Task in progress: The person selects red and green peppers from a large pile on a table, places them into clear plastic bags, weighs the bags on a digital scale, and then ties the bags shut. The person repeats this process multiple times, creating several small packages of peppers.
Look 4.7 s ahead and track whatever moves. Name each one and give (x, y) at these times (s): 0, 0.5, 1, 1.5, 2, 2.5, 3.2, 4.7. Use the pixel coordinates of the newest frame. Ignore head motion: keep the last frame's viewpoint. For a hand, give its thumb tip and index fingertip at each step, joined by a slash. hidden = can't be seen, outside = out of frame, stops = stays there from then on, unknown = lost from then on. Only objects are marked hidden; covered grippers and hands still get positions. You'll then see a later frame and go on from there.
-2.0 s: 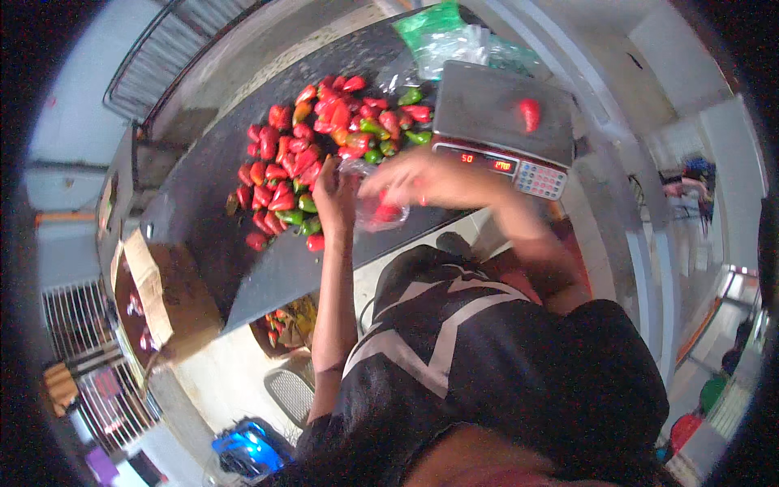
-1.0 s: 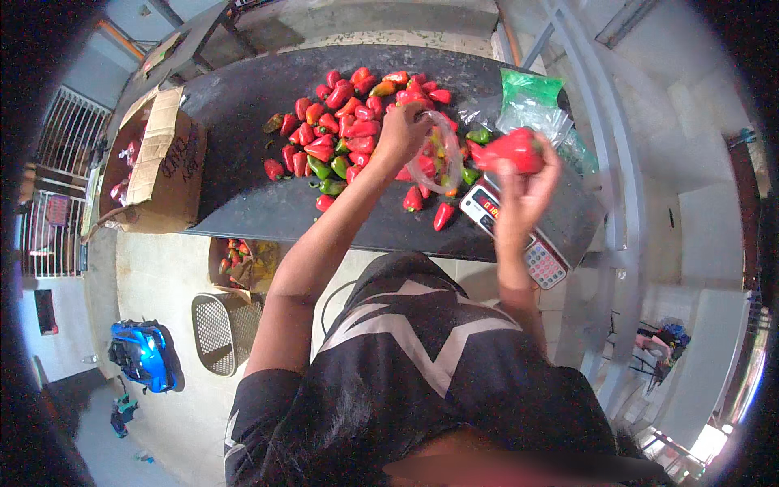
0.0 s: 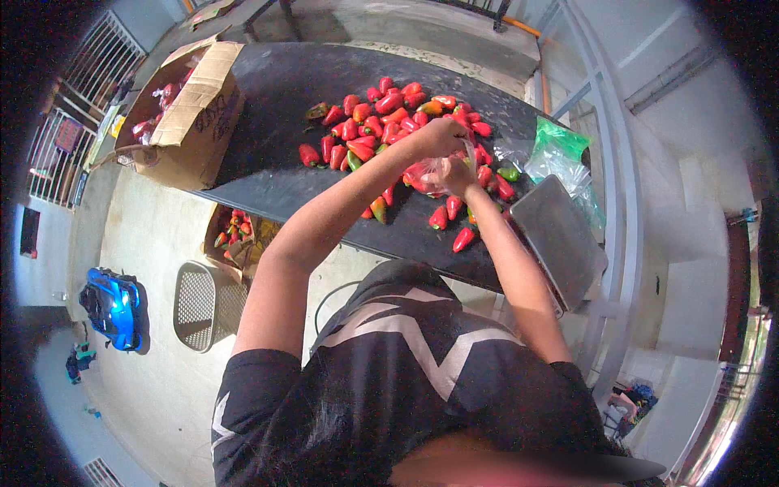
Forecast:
clear plastic bag of peppers: (436, 174) (438, 168) (423, 172) (432, 175) (395, 178) (423, 176) (429, 183) (407, 222)
left hand: (460, 149)/(464, 141) (443, 156)/(448, 149) (450, 143)/(457, 138) (480, 128)/(477, 115) (438, 189)/(437, 181) (432, 173)/(430, 197) (432, 183)/(427, 201) (428, 219)/(430, 205)
right hand: (420, 180)/(430, 164) (410, 169)/(421, 153) (464, 128)/(469, 123) (429, 170)/(426, 156) (407, 162)/(400, 149) (532, 104)/(493, 83) (455, 155)/(445, 122) (504, 224)/(501, 226)

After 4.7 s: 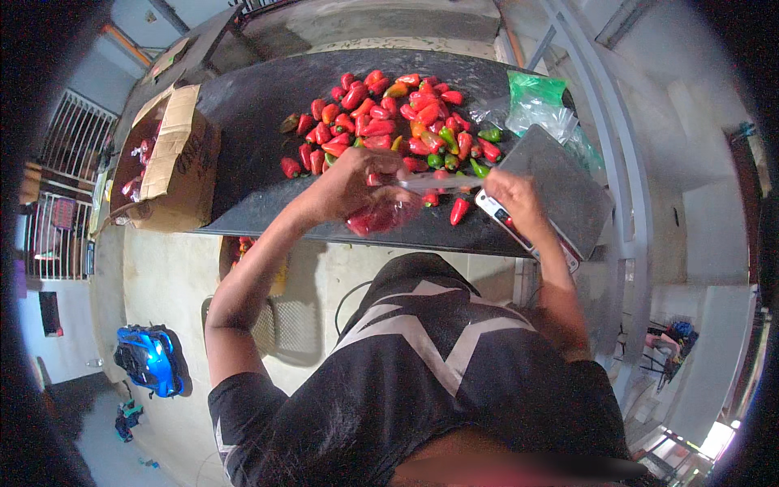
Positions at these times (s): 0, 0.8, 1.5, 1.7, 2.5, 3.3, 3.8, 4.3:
clear plastic bag of peppers: (385, 207) (398, 166) (548, 197) (477, 100) (460, 131) (416, 145) (501, 191) (427, 122)
left hand: (401, 198)/(400, 184) (388, 142)/(382, 139) (524, 162)/(528, 147) (461, 105)/(461, 93) (444, 103)/(436, 96) (408, 136)/(406, 132) (474, 156)/(469, 149) (422, 129)/(421, 120)
right hand: (486, 185)/(485, 188) (432, 147)/(433, 150) (462, 137)/(448, 143) (439, 147)/(424, 147) (428, 136)/(410, 131) (420, 158)/(416, 148) (481, 141)/(461, 138) (445, 139)/(442, 155)

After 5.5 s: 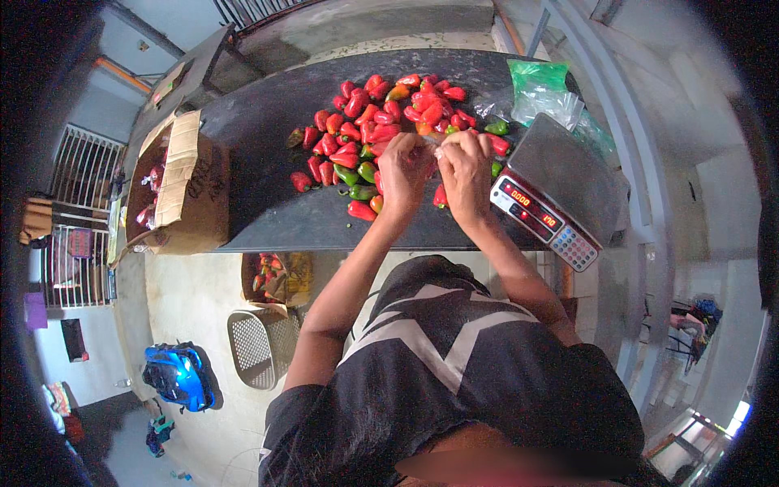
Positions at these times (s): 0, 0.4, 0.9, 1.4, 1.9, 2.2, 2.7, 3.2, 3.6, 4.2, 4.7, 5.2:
clear plastic bag of peppers: (433, 156) (461, 176) (459, 170) (462, 170) (458, 179) (466, 187) (470, 190) (475, 182) (474, 181) (453, 172) (256, 156) (161, 182)
left hand: (432, 152)/(426, 148) (448, 164)/(439, 157) (454, 170)/(451, 151) (470, 178)/(460, 144) (456, 174)/(452, 156) (461, 168)/(457, 158) (453, 161)/(450, 152) (466, 160)/(464, 148) (478, 158)/(474, 146) (450, 168)/(447, 163) (235, 159)/(241, 153) (155, 191)/(153, 196)
right hand: (442, 150)/(448, 155) (453, 148)/(455, 158) (461, 150)/(459, 142) (465, 153)/(467, 139) (469, 158)/(471, 153) (470, 160)/(473, 155) (468, 156)/(474, 145) (472, 154)/(471, 142) (483, 159)/(480, 146) (455, 148)/(458, 154) (389, 145)/(390, 152) (402, 183)/(403, 190)

